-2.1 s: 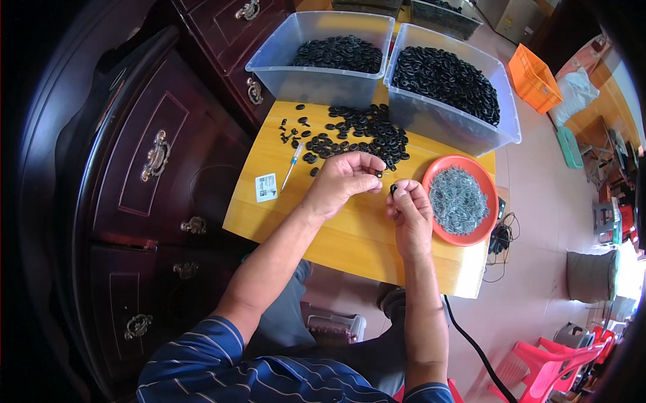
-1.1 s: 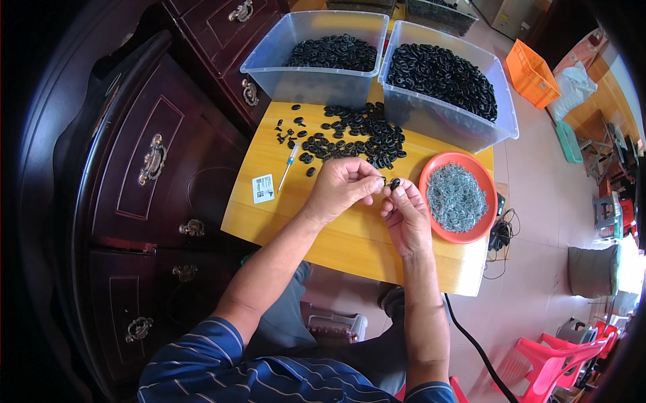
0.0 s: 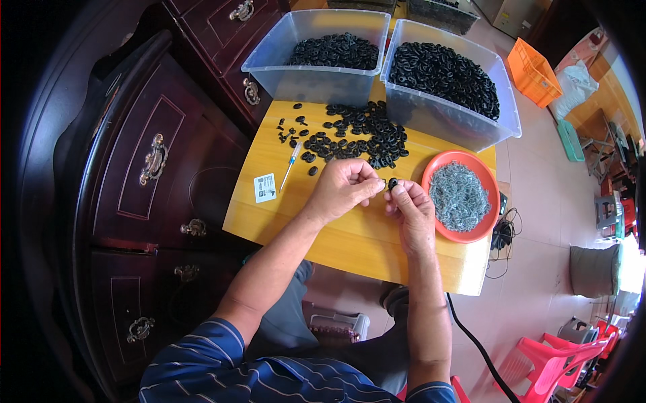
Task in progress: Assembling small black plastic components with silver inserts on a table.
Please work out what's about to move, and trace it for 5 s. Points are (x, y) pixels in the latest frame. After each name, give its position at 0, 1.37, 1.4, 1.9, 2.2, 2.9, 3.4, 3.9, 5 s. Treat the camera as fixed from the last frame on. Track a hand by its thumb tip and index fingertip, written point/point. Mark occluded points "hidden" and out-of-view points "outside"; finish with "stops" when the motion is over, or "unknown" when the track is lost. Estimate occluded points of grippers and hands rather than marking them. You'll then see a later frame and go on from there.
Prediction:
black oval plastic shell: (393, 183) (392, 189) (391, 190) (392, 192) (390, 195) (389, 197) (393, 190) (396, 187) (395, 202)
left hand: (381, 182)/(376, 187) (390, 196)/(397, 186) (390, 197)/(397, 186) (392, 202)/(401, 189) (390, 203)/(398, 191) (389, 206)/(398, 191) (389, 197)/(398, 176) (390, 190)/(396, 170) (391, 213)/(404, 189)
right hand: (399, 187)/(393, 186) (402, 190)/(391, 196) (402, 191)/(391, 196) (402, 194)/(393, 198) (400, 194)/(391, 201) (398, 196)/(389, 203) (403, 191)/(395, 196) (405, 189)/(397, 192) (405, 198)/(398, 205)

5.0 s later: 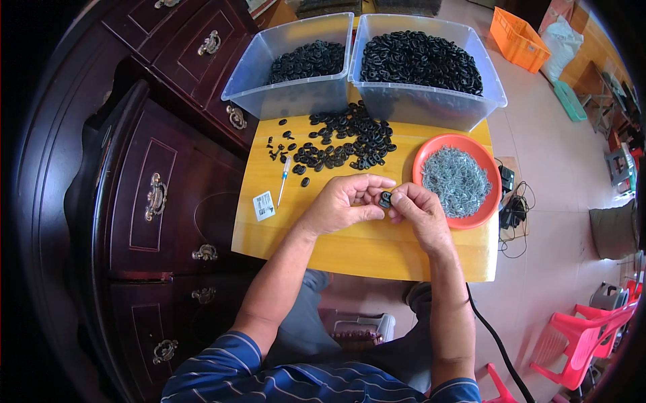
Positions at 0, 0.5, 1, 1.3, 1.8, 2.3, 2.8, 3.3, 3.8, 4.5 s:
left hand: (383, 212)/(393, 185) (386, 209)/(390, 194) (382, 204)/(387, 192) (384, 204)/(390, 192) (375, 225)/(380, 217) (290, 144)/(289, 113) (275, 275)/(282, 276) (276, 262)/(289, 260) (272, 252)/(286, 257) (282, 256)/(296, 265)
right hand: (395, 194)/(391, 201) (395, 196)/(390, 204) (393, 194)/(387, 203) (397, 193)/(391, 202) (384, 217)/(382, 225) (392, 233)/(391, 236) (394, 256)/(393, 256) (400, 283)/(392, 295) (436, 263)/(421, 264) (436, 260)/(429, 260)

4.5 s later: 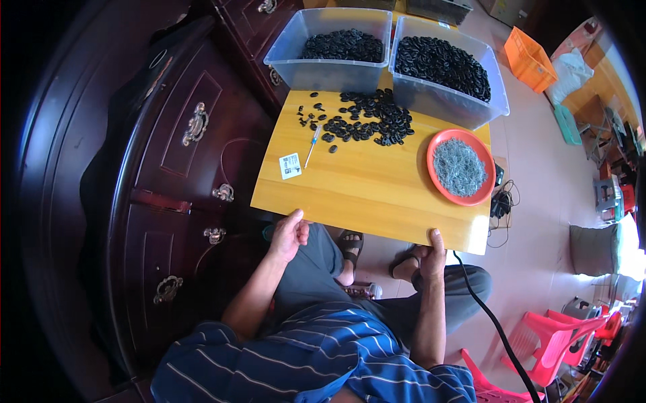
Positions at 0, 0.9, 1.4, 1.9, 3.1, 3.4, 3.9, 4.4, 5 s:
black oval plastic piece: (333, 149) (333, 149) (331, 153) hidden (404, 213) (398, 207) (414, 192) stops
bunch of black plastic pieces: hidden hidden hidden hidden hidden hidden hidden (388, 133) (378, 177)
left hand: (299, 210)/(310, 221) (314, 232)/(318, 249) (333, 155)/(331, 147) (360, 182)/(355, 178) (382, 184)/(384, 180) (372, 176)/(376, 170) (382, 189)/(379, 185) (352, 187)/(349, 187) (343, 176)/(341, 176)
right hand: (435, 230)/(429, 231) (438, 232)/(430, 233) (383, 280)/(378, 277) (381, 211)/(376, 210) (409, 212)/(406, 211) (401, 205)/(398, 206) (415, 193)/(419, 193) (366, 146)/(377, 122) (379, 192)/(389, 168)

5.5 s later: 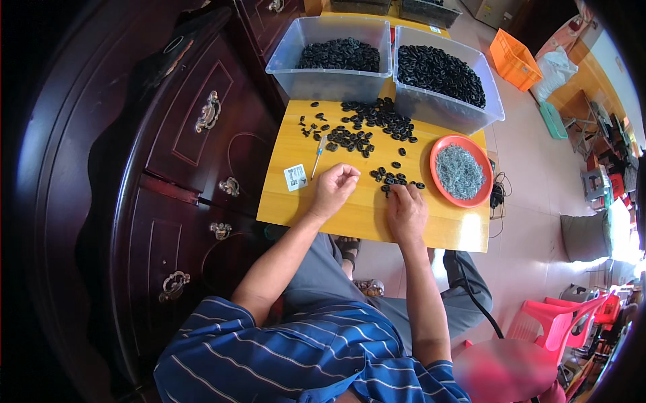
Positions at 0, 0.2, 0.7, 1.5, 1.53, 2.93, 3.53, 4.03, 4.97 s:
left hand: (355, 178)/(356, 176) (355, 178)/(356, 176) (358, 181)/(359, 178) (356, 180)/(358, 178) (356, 180)/(358, 178) (389, 194)/(391, 186) (392, 192)/(394, 183) (390, 197)/(393, 187) (390, 199)/(395, 189)
right hand: (396, 196)/(396, 189) (386, 171)/(388, 168) (371, 146)/(378, 147) (396, 191)/(399, 191) (396, 194)/(400, 193) (401, 198)/(399, 196) (401, 199)/(399, 193) (402, 198)/(399, 193) (402, 201)/(403, 198)

